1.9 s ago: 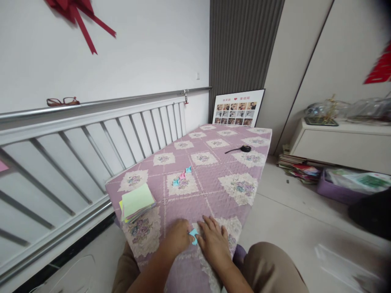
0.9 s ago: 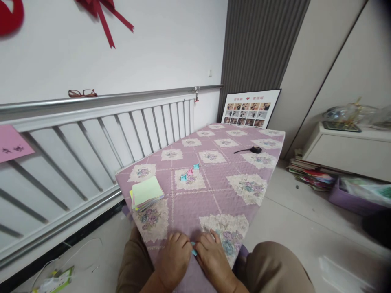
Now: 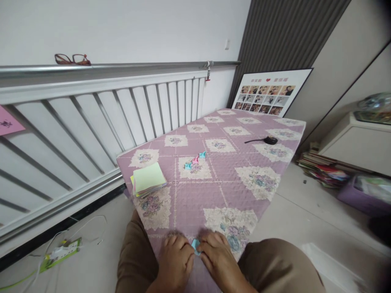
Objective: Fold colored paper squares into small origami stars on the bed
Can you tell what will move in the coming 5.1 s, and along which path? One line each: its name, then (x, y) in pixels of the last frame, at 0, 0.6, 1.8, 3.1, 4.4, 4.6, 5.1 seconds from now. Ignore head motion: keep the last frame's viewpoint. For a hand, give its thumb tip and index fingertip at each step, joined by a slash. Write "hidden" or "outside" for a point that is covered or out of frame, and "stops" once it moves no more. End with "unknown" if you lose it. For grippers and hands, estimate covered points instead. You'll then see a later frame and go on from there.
blue folded paper origami: (195, 245) (195, 243) (196, 243) (196, 244) (196, 254) (197, 249) (197, 246)
left hand: (191, 251)/(194, 253) (187, 248)/(190, 252) (191, 242)/(188, 245) (189, 246)/(188, 245) (192, 246)/(194, 252) (190, 243)/(193, 251) (188, 241)/(190, 250)
right hand: (201, 252)/(197, 252) (201, 245)/(202, 249) (200, 241)/(204, 245) (204, 242)/(205, 237) (198, 247)/(198, 253) (202, 244)/(202, 251) (206, 243)/(205, 251)

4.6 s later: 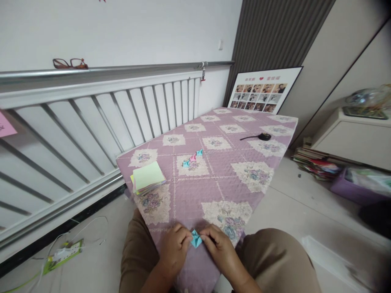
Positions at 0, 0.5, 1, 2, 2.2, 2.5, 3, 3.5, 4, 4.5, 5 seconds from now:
blue folded paper origami: (195, 239) (195, 236) (196, 240) (193, 237) (192, 237) (192, 237) (190, 235) (187, 236) (190, 233) (192, 236) (190, 217)
left hand: (189, 234)/(192, 242) (187, 233)/(190, 241) (190, 237)/(194, 238) (178, 237)/(183, 242) (177, 236)/(182, 242) (176, 235)/(181, 241) (178, 236)/(184, 238) (180, 235)/(185, 238) (180, 235)/(184, 238) (181, 238)/(187, 232) (180, 221)/(185, 220)
right hand: (201, 234)/(200, 241) (204, 233)/(203, 240) (203, 235)/(202, 242) (204, 235)/(202, 242) (204, 235)/(202, 242) (203, 235)/(202, 242) (197, 235)/(194, 233) (194, 231)/(189, 234) (196, 232)/(191, 229) (205, 234)/(200, 232) (219, 208)/(216, 208)

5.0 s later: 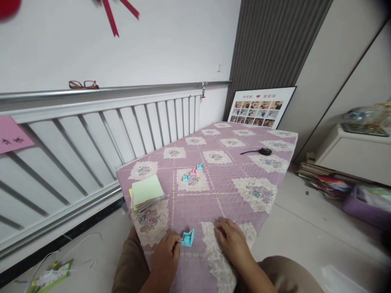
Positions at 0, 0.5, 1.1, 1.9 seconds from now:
blue folded paper origami: (188, 238) (196, 205) (204, 192) (205, 191)
left hand: (177, 242)/(182, 242) (188, 209)/(191, 208) (199, 194)/(200, 190) (189, 197)/(188, 190)
right hand: (219, 228)/(216, 228) (220, 208)/(218, 208) (218, 195)/(216, 197) (212, 185)/(211, 188)

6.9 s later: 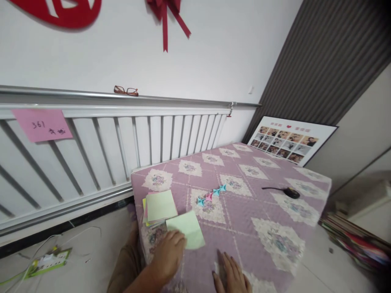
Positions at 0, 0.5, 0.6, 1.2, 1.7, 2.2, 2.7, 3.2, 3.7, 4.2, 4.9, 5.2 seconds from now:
light green paper square: (186, 230) (198, 270) (199, 270) (198, 263) stops
left hand: (181, 244)/(186, 241) (193, 292)/(202, 288) outside/(197, 278) (179, 266)/(176, 242) outside/(206, 269) outside/(204, 267) outside/(205, 267) outside/(205, 267) outside/(204, 265) outside/(207, 271) outside/(198, 272) outside/(185, 267)
right hand: (218, 274)/(220, 254) (220, 291)/(209, 275) (218, 289)/(210, 278) (215, 267)/(215, 273) (216, 267)/(215, 275) (215, 266)/(214, 271) (215, 267)/(214, 272) (215, 266)/(215, 274) (215, 259)/(215, 266) (219, 260)/(219, 255) outside/(198, 266) outside/(209, 274)

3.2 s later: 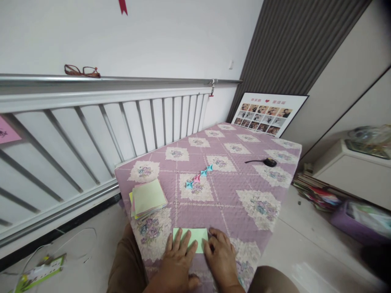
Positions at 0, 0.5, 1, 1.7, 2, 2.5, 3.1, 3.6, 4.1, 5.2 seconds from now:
left hand: (196, 283)/(197, 243) (197, 283)/(196, 241) (199, 285)/(199, 246) (187, 287)/(191, 248) (173, 278)/(178, 247) (169, 274)/(177, 247) (174, 250)/(177, 249) (178, 262)/(180, 258) (170, 245)/(171, 249) (173, 243)/(176, 240)
right hand: (206, 240)/(207, 246) (206, 234)/(206, 239) (209, 234)/(209, 229) (193, 275)/(190, 243) (204, 279)/(201, 248) (190, 256)/(185, 247) (190, 254)/(185, 246) (191, 257)/(184, 256) (189, 250)/(190, 255) (190, 246)/(193, 249)

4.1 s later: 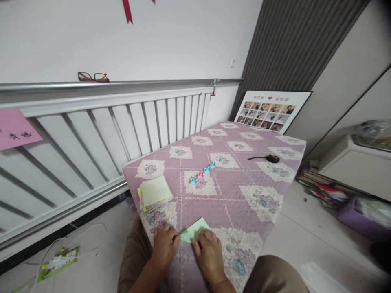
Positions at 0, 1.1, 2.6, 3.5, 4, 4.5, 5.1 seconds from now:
left hand: (177, 235)/(178, 239) (180, 233)/(182, 231) (194, 236)/(198, 240) (191, 255)/(195, 242) (188, 245)/(194, 247) (186, 237)/(188, 239) (184, 231)/(183, 235)
right hand: (195, 239)/(196, 244) (196, 236)/(199, 238) (200, 241)/(196, 241) (203, 232)/(206, 233) (204, 242)/(202, 243) (204, 246)/(200, 249) (202, 239)/(201, 244)

